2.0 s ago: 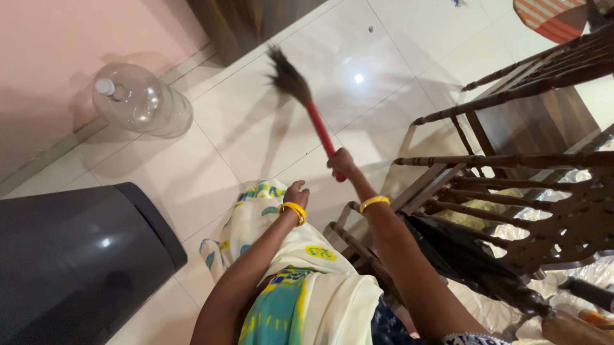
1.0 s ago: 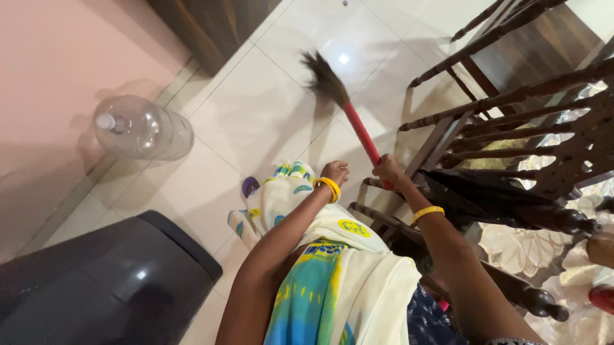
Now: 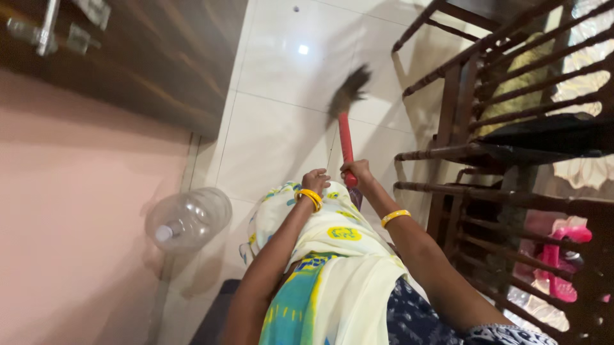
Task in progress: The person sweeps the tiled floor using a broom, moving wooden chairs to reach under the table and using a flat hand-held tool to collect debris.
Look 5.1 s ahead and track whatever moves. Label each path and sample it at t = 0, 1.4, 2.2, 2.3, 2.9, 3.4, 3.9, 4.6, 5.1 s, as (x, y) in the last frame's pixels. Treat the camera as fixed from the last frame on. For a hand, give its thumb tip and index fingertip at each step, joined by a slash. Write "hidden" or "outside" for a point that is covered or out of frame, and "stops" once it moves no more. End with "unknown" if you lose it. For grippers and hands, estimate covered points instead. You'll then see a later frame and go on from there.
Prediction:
grass broom with red handle: (343, 121) (411, 26) (432, 11) (438, 12) (435, 13) outside outside (448, 20) (439, 21)
carved dark wooden dining chair: (470, 11) (470, 11) (470, 11) (470, 11) outside outside outside outside outside
left hand: (327, 178)/(325, 171) (376, 64)/(376, 65) outside outside outside outside outside outside outside
right hand: (342, 168)/(344, 168) (387, 54)/(385, 57) (389, 30)/(387, 33) (398, 23)/(397, 28) (405, 20)/(398, 28) outside outside (405, 20)/(405, 25) (384, 29)/(384, 34)

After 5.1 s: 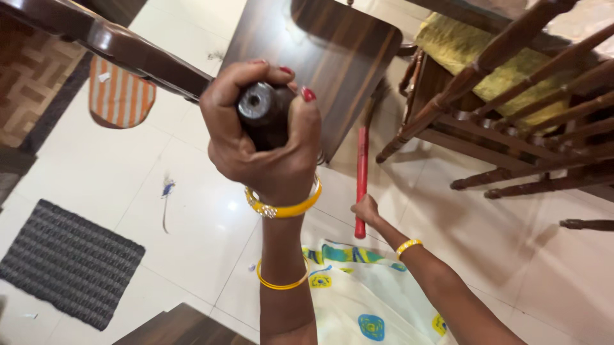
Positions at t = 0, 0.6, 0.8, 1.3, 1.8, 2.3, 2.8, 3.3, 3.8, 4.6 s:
grass broom with red handle: (364, 139) (357, 153) (368, 166) (365, 163) (412, 172) (393, 192) (434, 178) (425, 168) (405, 236) (364, 233)
carved dark wooden dining chair: (278, 81) (257, 64) (260, 72) (274, 81) (280, 76) (280, 48) (293, 50) (325, 76) stops
left hand: (298, 91)/(265, 75) (331, 55)/(286, 41) (328, 64)/(284, 48) (322, 68)/(299, 46) (331, 39)/(322, 13) outside outside (416, 129)/(378, 113) (410, 302)/(403, 289) (375, 317)/(367, 305)
right hand: (352, 206)/(357, 205) (348, 178)/(355, 173) (366, 175)/(363, 163) (460, 215)/(454, 209) (482, 242)/(478, 239) (407, 279)/(412, 281) (470, 239)/(475, 240) (482, 239)/(484, 234) (441, 303)/(446, 293) (398, 293)/(398, 288)

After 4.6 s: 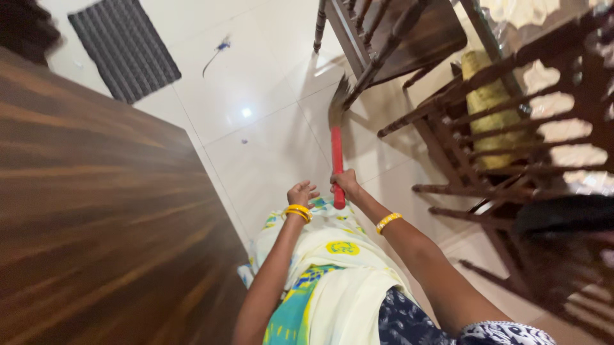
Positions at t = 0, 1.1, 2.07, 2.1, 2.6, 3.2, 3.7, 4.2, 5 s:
grass broom with red handle: (336, 136) (331, 115) (320, 201) (318, 199) (366, 164) (370, 169) (384, 216) (393, 185) (350, 198)
left hand: (308, 185)/(308, 180) (340, 175)/(337, 172) (324, 242)/(320, 234) (322, 243)/(317, 236) (365, 218)/(363, 212) (414, 216)/(406, 210) (446, 239)/(440, 231) (440, 230)/(433, 223) (407, 201)/(397, 198)
right hand: (330, 180)/(332, 179) (359, 167)/(359, 164) (334, 244)/(336, 243) (332, 244)/(334, 243) (395, 216)/(395, 215) (408, 203)/(410, 202) (479, 190)/(455, 180) (468, 177)/(465, 173) (434, 186)/(418, 181)

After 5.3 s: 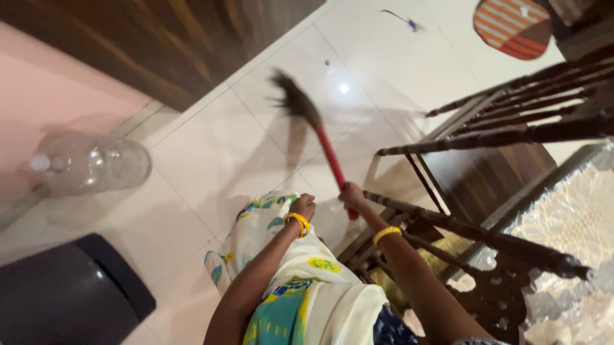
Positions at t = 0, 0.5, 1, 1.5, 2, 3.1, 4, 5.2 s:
grass broom with red handle: (322, 137) (353, 126) (332, 149) (268, 140) (267, 113) (356, 41) (369, 82) (347, 71)
left hand: (313, 203)/(314, 198) (315, 201)/(316, 197) (323, 197)/(325, 191) (299, 172)/(300, 168) (292, 163)/(293, 163) (322, 138)/(322, 138) (326, 124)/(329, 120) (344, 114)/(345, 110)
right hand: (338, 195)/(341, 190) (348, 193)/(351, 192) (339, 205)/(343, 206) (327, 204)/(323, 186) (302, 165)/(305, 161) (346, 92)/(349, 94) (357, 141)/(361, 141) (357, 138)/(360, 133)

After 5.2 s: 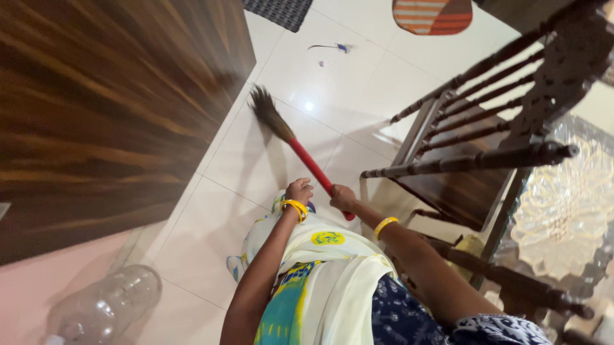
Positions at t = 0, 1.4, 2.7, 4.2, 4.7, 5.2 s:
grass broom with red handle: (296, 145) (283, 115) (294, 132) (348, 119) (350, 128) (338, 110)
left hand: (310, 186)/(309, 179) (256, 184)/(262, 180) (240, 152)/(244, 154) (303, 130)/(311, 129) (329, 136)/(330, 141) (313, 113)/(319, 115)
right hand: (331, 201)/(332, 194) (277, 195)/(285, 187) (254, 174)/(255, 175) (311, 136)/(314, 141) (311, 151)/(311, 154) (303, 126)/(304, 130)

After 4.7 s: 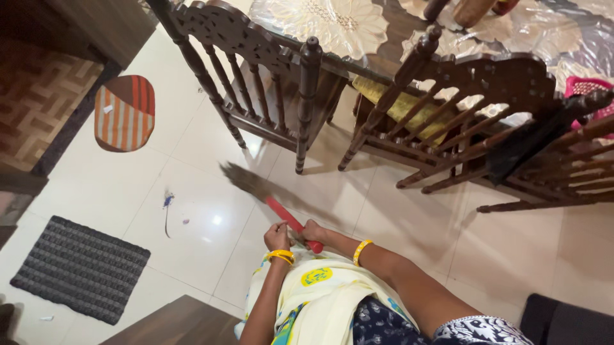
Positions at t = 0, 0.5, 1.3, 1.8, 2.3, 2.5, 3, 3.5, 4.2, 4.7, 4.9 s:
grass broom with red handle: (272, 202) (254, 215) (248, 212) (219, 211) (201, 195) (198, 180) (147, 110) (116, 37) (151, 8) (160, 6) outside
carved dark wooden dining chair: (273, 91) (273, 91) (273, 91) (273, 91) (273, 91) (273, 91) (273, 91) (277, 103) (308, 96) (306, 100) (307, 92)
left hand: (283, 223)/(287, 221) (260, 241)/(260, 233) (250, 253)/(251, 245) (248, 250)/(249, 244) (249, 219)/(252, 223) (233, 194)/(234, 196) (161, 109)/(167, 111) (113, 2)/outside outside outside outside
right hand: (299, 239)/(301, 238) (273, 249)/(276, 247) (265, 251)/(269, 250) (258, 251)/(258, 247) (243, 253)/(241, 241) (224, 206)/(224, 206) (306, 38)/(320, 15) (325, 45)/(336, 41) (383, 20)/(389, 13) (381, 27)/(388, 23) (385, 29)/(388, 31)

